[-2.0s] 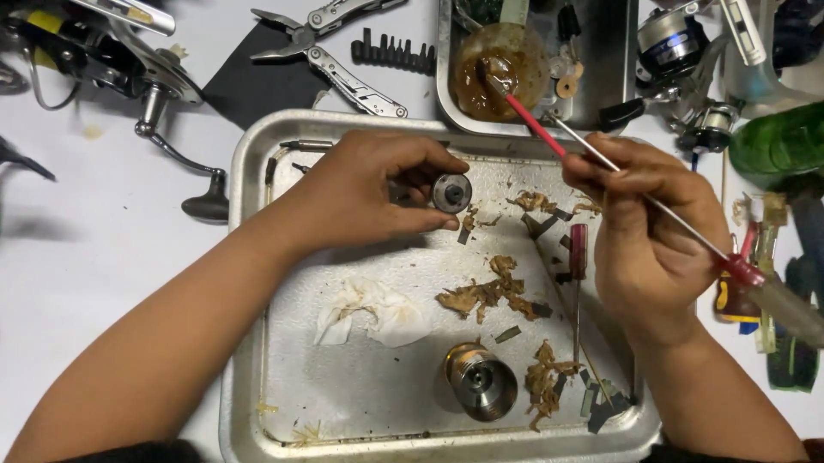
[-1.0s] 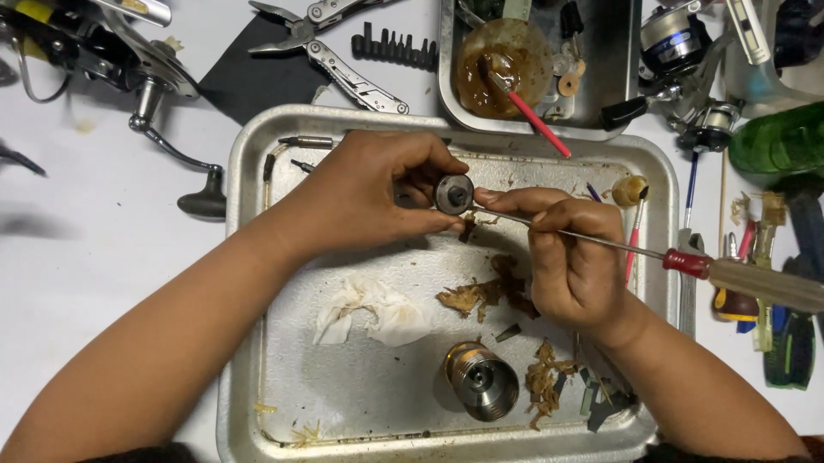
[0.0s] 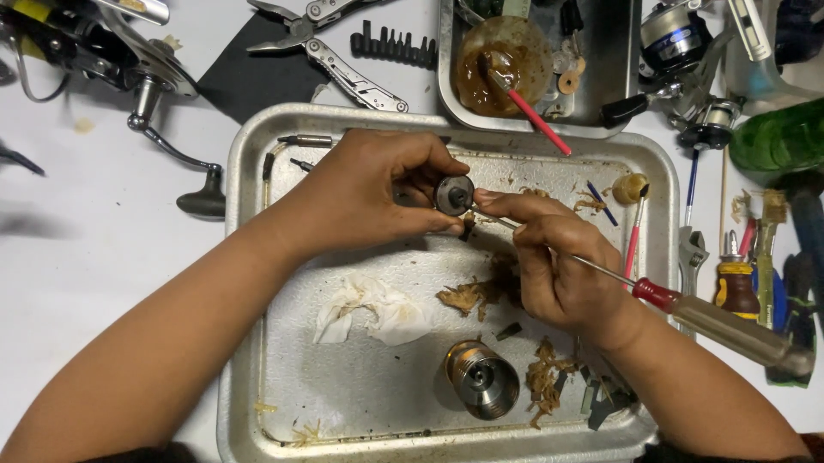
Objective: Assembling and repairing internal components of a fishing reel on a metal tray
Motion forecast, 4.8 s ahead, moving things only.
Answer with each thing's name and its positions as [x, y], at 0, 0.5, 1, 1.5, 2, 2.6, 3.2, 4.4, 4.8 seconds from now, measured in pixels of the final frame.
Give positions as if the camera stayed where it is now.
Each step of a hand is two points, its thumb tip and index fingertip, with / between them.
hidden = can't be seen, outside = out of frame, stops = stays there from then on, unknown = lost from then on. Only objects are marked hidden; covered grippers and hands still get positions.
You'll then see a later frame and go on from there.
small round metal reel gear assembly: [453, 195] [454, 197] [455, 198] [454, 199] [456, 192] [438, 140] [430, 139] [443, 190] [445, 199]
long screwdriver with clear handle and red collar: [649, 292] [651, 286] [651, 280] [640, 293] [792, 277] [582, 283] [540, 290] stops
left hand: [456, 235]/[461, 179] [454, 235]/[464, 180] [453, 237]/[465, 180] [455, 238]/[464, 183] [454, 231]/[464, 176] [438, 176]/[454, 109] [428, 165]/[448, 105] [436, 211]/[452, 175] [441, 214]/[457, 185]
right hand: [527, 242]/[526, 242] [526, 239]/[525, 242] [526, 235]/[524, 241] [519, 244]/[524, 244] [608, 226]/[626, 216] [596, 370]/[587, 322] [576, 324]/[580, 309] [481, 190]/[474, 182] [462, 188]/[459, 180]

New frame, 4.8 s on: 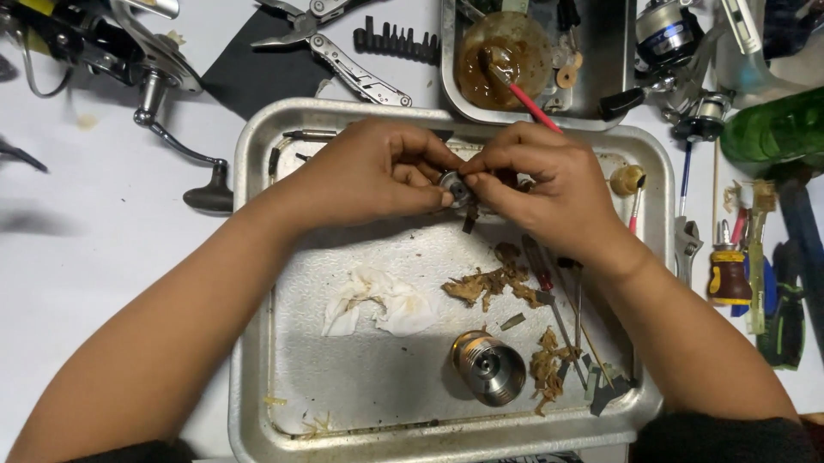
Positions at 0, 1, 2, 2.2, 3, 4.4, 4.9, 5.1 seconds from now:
small round metal reel gear assembly: [455, 189] [458, 189] [459, 190] [460, 190] [458, 177] [455, 150] [460, 156] [462, 161]
left hand: [451, 204]/[466, 175] [456, 203]/[470, 175] [456, 205]/[470, 173] [456, 207]/[470, 175] [452, 194]/[462, 158] [440, 153]/[455, 132] [444, 166]/[455, 138] [448, 179]/[463, 138]
right hand: [471, 177]/[468, 170] [473, 175]/[471, 173] [474, 177]/[472, 174] [475, 179]/[472, 175] [500, 168]/[501, 166] [495, 205]/[493, 198] [490, 184]/[493, 180] [485, 184]/[490, 183]

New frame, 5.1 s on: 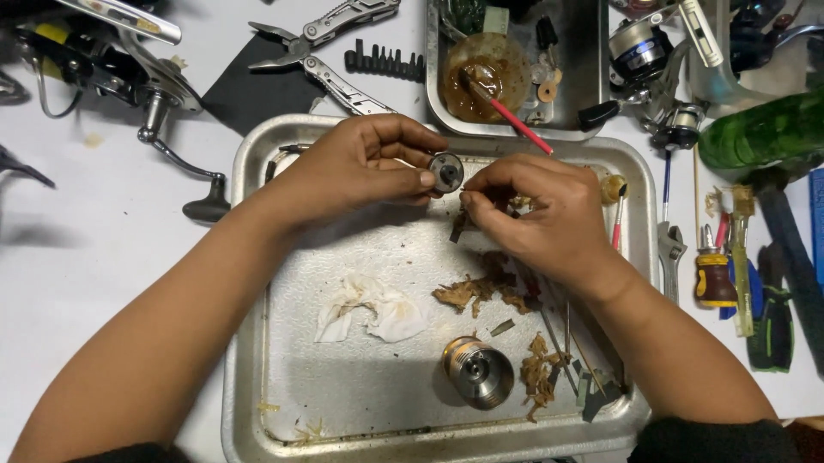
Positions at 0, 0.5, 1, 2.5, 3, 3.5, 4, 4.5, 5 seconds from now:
small round metal reel gear assembly: [445, 172] [446, 176] [448, 177] [431, 159] [429, 162] [431, 165] [440, 181] stops
long screwdriver with clear handle and red collar: [532, 283] [532, 283] [532, 283] [532, 283] [523, 272] [616, 298] [735, 76] [650, 112] [644, 111]
left hand: [431, 189]/[447, 151] [436, 199]/[450, 156] [437, 198]/[451, 157] [415, 174]/[438, 136] [413, 175]/[437, 145] [418, 168]/[444, 146] [426, 186]/[455, 161] [428, 192]/[459, 157] [432, 191]/[464, 158]
right hand: [467, 193]/[472, 192] [460, 193]/[466, 189] [455, 197]/[464, 192] [594, 279]/[593, 264] [522, 279]/[533, 279] [631, 268]/[624, 236] outside [729, 102]/[749, 61] [719, 101]/[744, 53]

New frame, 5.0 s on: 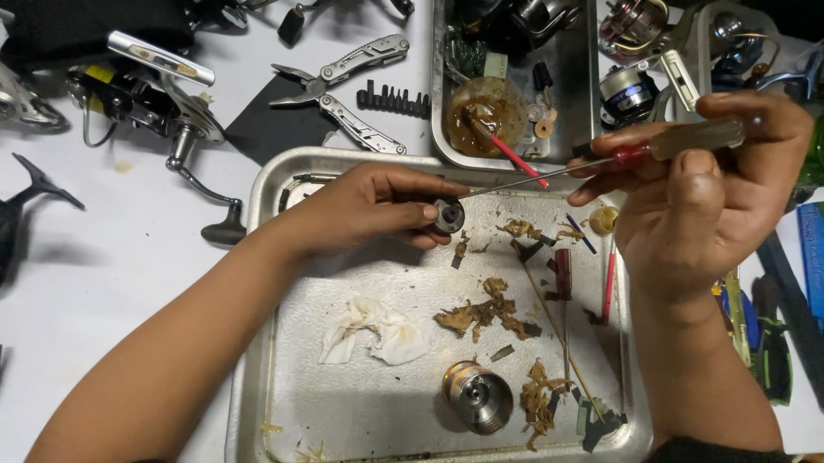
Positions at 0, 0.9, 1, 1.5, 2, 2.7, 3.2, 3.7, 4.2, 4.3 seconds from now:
long screwdriver with clear handle and red collar: [628, 157] [618, 166] [620, 169] [612, 173] [616, 181] [604, 180] [596, 187] [575, 201] [566, 207] [565, 208]
left hand: [436, 222]/[466, 192] [437, 224]/[466, 196] [439, 226]/[466, 193] [438, 224]/[465, 191] [436, 220]/[465, 192] [438, 223]/[461, 201] [438, 230]/[466, 205] [440, 235]/[466, 211] stops
right hand: [692, 151]/[712, 110] [682, 161]/[705, 122] [684, 164]/[702, 127] [663, 174]/[723, 123] [653, 178]/[723, 148] [650, 190]/[721, 128] [644, 202]/[733, 139] [621, 206]/[704, 170] [600, 218]/[699, 181] [600, 218]/[686, 181]

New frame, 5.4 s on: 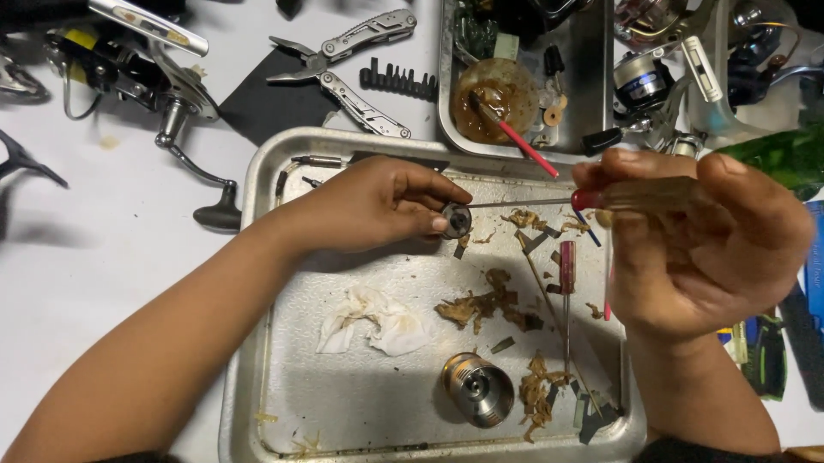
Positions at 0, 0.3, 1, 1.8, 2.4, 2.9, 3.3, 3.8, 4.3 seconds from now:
small round metal reel gear assembly: [455, 220] [455, 220] [456, 218] [457, 220] [453, 204] [438, 177] [438, 175] [442, 172] [446, 191]
long screwdriver with clear handle and red collar: [583, 199] [584, 199] [593, 206] [605, 203] [693, 190] [545, 194] [531, 198] [550, 194] [646, 180]
left hand: [445, 231]/[470, 205] [447, 231]/[470, 204] [444, 230]/[470, 201] [446, 231]/[470, 202] [442, 215]/[462, 184] [433, 186]/[448, 163] [433, 183]/[447, 157] [431, 178]/[434, 158] [442, 215]/[456, 203]
right hand: [631, 210]/[718, 167] [627, 211]/[718, 162] [610, 215]/[717, 182] [627, 213]/[737, 170] [743, 189]/[742, 169] [568, 161]/[617, 129] [550, 169]/[589, 135] [576, 163]/[624, 133] [694, 166]/[777, 125]

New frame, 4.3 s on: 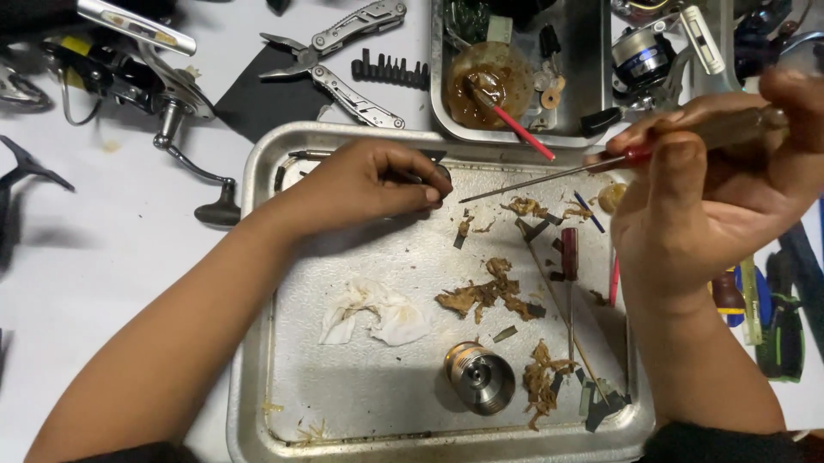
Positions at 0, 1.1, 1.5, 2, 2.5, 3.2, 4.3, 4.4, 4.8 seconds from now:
long screwdriver with clear handle and red collar: [636, 154] [624, 164] [621, 168] [608, 168] [636, 164] [607, 161] [594, 159] [589, 162] [589, 168]
left hand: [436, 201]/[450, 189] [441, 211]/[450, 203] [443, 210]/[450, 206] [440, 208]/[451, 198] [437, 209]/[451, 195] [435, 205]/[453, 163] [436, 197]/[448, 157] stops
right hand: [684, 136]/[769, 88] [670, 154]/[762, 101] [668, 163]/[763, 102] [644, 170]/[746, 108] [675, 170]/[788, 105] [642, 164]/[740, 106] [653, 171]/[751, 97] [639, 167]/[739, 108] [626, 168]/[754, 118]

